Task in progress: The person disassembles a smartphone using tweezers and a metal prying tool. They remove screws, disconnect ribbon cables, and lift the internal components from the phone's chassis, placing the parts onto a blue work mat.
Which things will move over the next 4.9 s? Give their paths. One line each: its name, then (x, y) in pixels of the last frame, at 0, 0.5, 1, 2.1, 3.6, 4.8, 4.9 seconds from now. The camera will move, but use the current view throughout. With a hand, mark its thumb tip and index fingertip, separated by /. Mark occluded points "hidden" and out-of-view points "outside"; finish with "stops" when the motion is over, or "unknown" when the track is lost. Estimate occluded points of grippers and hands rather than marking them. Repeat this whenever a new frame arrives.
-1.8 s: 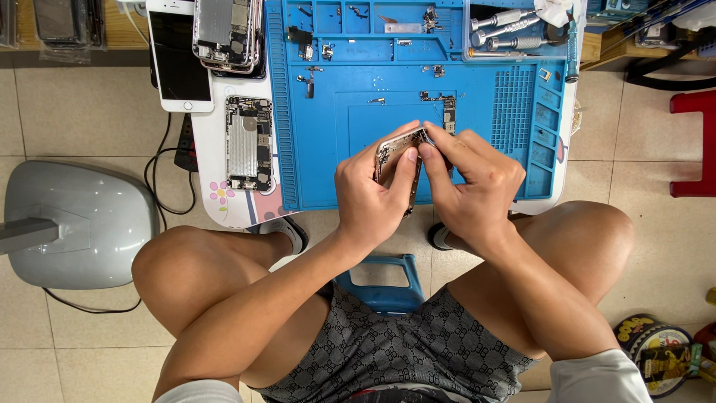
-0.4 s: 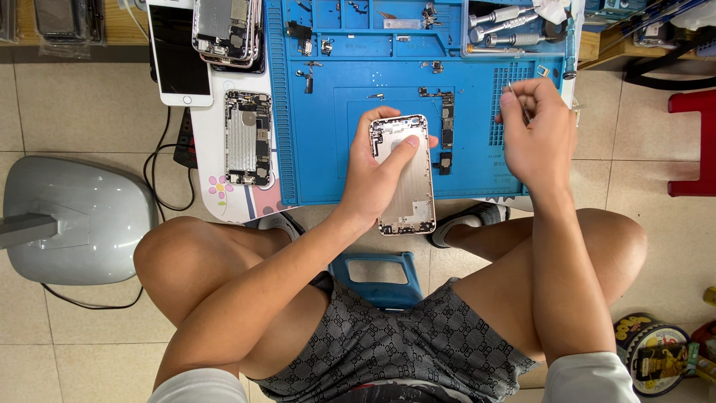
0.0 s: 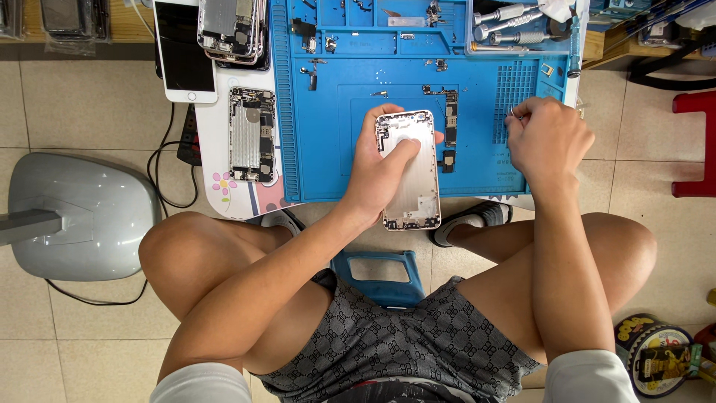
metal phone chassis: (408, 170) (422, 166) (409, 121) (399, 121) (408, 124) (394, 125) (392, 125)
curved metal tweezers: (516, 119) (513, 140) stops
blue precision screwdriver: (575, 47) (575, 47) (575, 47) (575, 47) (455, 121) (413, 120) (412, 119)
left hand: (415, 143)/(404, 115) (433, 144)/(421, 107) (400, 110)/(375, 85) (370, 128)/(367, 123) (375, 129)/(375, 122) (371, 123)/(377, 116) (371, 122)/(379, 115)
right hand: (513, 118)/(515, 120) (482, 107)/(480, 113) (444, 127)/(441, 125) (592, 8)/(588, 8) (470, 102)/(462, 111) (398, 115)/(404, 119) (396, 115)/(401, 112)

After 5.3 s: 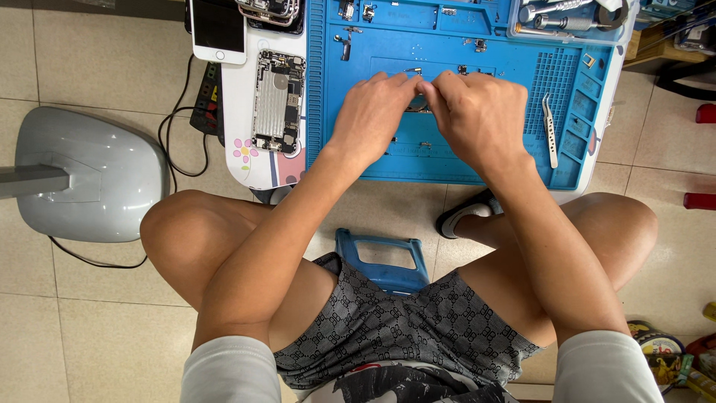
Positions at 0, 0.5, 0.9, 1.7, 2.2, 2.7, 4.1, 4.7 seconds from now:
blue precision screwdriver: (444, 92) (438, 85) hidden hidden hidden hidden (451, 96) (427, 91)
left hand: (387, 110)/(409, 98) (384, 118)/(405, 98) (402, 112)/(409, 95) (395, 102)/(408, 93) (394, 96)/(402, 99) (395, 100)/(410, 86) (382, 109)/(405, 96) (383, 113)/(405, 97)
right hand: (424, 80)/(452, 107) (431, 79)/(440, 78) (425, 82)/(434, 80) (437, 86)/(433, 76) (431, 90)/(423, 78) (439, 88)/(428, 74) (437, 91)/(443, 85) (420, 84)/(426, 91)

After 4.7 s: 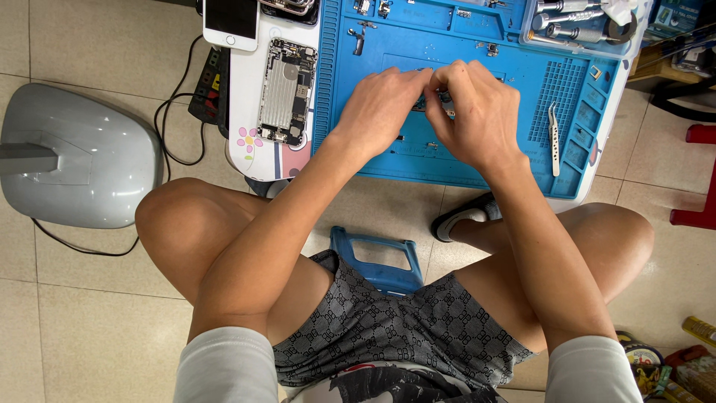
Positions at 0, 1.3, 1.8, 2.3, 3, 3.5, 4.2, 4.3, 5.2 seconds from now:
blue precision screwdriver: (441, 91) (428, 88) (428, 91) (430, 91) (435, 93) (450, 101) (453, 106) (453, 106) (461, 114)
left hand: (392, 111)/(416, 96) (391, 105)/(412, 86) (388, 107)/(416, 81) (389, 110)/(410, 94) (390, 106)/(410, 89) (395, 106)/(411, 92) (421, 116)/(412, 93) stops
right hand: (434, 83)/(440, 90) (424, 81)/(424, 63) (409, 77)/(424, 68) (431, 86)/(422, 74) (435, 83)/(435, 85) (443, 97)/(445, 93) (441, 100)/(450, 102) (441, 101)/(450, 103) (445, 106)/(462, 111)

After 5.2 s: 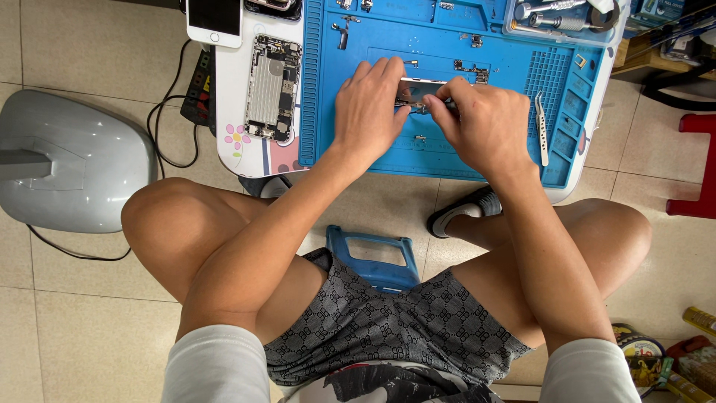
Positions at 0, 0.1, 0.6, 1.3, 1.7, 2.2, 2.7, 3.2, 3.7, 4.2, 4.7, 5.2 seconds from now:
metal phone chassis: (418, 95) (418, 95) (433, 93) stops
curved metal tweezers: (541, 129) (541, 129) (541, 129) (541, 129) (541, 129) (541, 129) (556, 110) (501, 136) (473, 128) (466, 120) stops
blue precision screwdriver: (445, 104) (445, 104) (533, 77) (660, 35) (624, 29) (622, 38) stops
left hand: (409, 108)/(399, 88) (409, 109)/(398, 89) (405, 111)/(398, 85) (397, 101)/(391, 88) stops
right hand: (430, 97)/(447, 102) (431, 97)/(447, 102) (542, 52)/(536, 74) (663, 37)/(667, 23) (624, 38)/(624, 31) (579, 89)/(599, 79) (548, 109)/(561, 109) (478, 130)/(482, 125) (458, 121)/(455, 117) (454, 113)/(448, 112) (450, 117)/(447, 116) (450, 117)/(448, 115)

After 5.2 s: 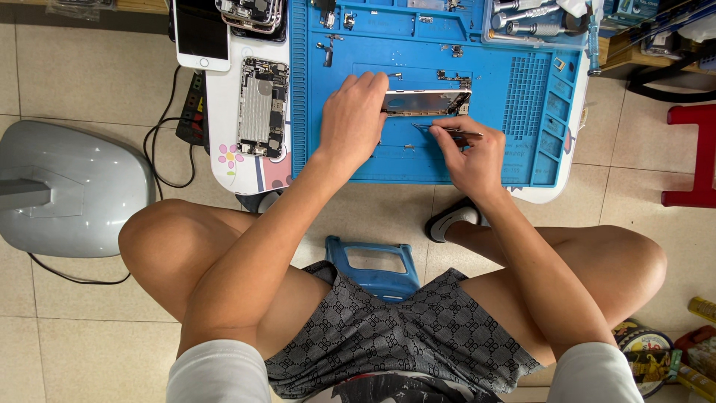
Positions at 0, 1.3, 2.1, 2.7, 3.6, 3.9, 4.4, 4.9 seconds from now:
curved metal tweezers: (450, 131) (553, 87) (437, 130) (434, 132) (434, 133) (434, 134) (542, 85) (556, 80)
right hand: (435, 126)/(434, 124) (540, 75)/(533, 74) (425, 122)/(420, 121) (419, 126)/(417, 125) (418, 127)/(415, 125) (418, 127)/(415, 127) (517, 68)/(510, 71) (542, 70)/(534, 69)

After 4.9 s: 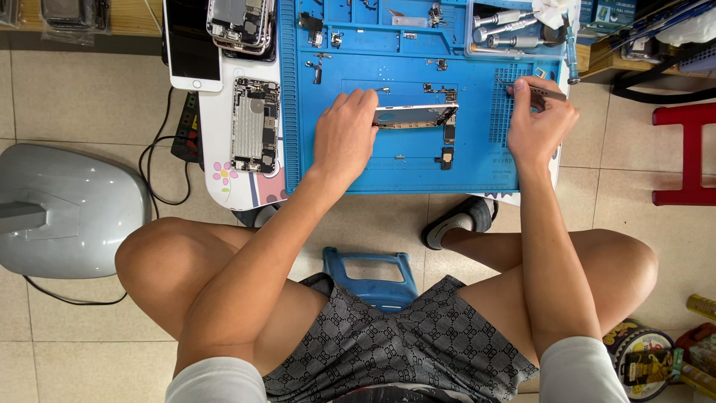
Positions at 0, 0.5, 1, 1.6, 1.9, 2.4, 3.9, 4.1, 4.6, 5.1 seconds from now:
curved metal tweezers: (537, 91) (538, 89) (437, 142) (419, 142) (416, 142) (412, 145) (410, 139) (410, 138) (408, 145) (462, 130)
small metal bracket: hidden hidden hidden hidden hidden hidden (382, 139) (381, 137) (380, 143) (362, 109)
left hand: (372, 129)/(372, 112) (372, 128)/(372, 112) (362, 131)/(369, 114) (355, 128)/(369, 110) (359, 136)/(369, 109) (360, 134)/(370, 107) (360, 135)/(376, 102) (358, 127)/(376, 101) stops
right hand: (523, 81)/(515, 81) (525, 78)/(517, 79) (428, 141)/(426, 141) (407, 136)/(404, 133) (405, 138)/(402, 134) (402, 141)/(400, 139) (398, 139)/(396, 133) (397, 137)/(395, 134) (394, 143)/(395, 142) (428, 119)/(429, 118)

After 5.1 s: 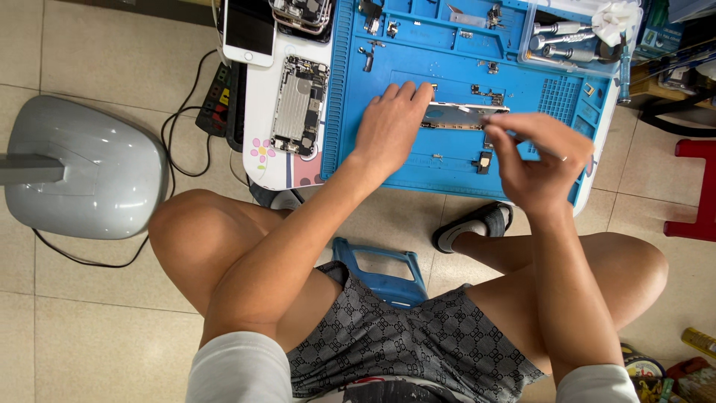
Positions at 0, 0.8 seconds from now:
curved metal tweezers: (522, 138) (421, 42)
small metal bracket: (411, 104) (389, 45)
right hand: (489, 123)/(489, 121) (406, 40)/(409, 41)

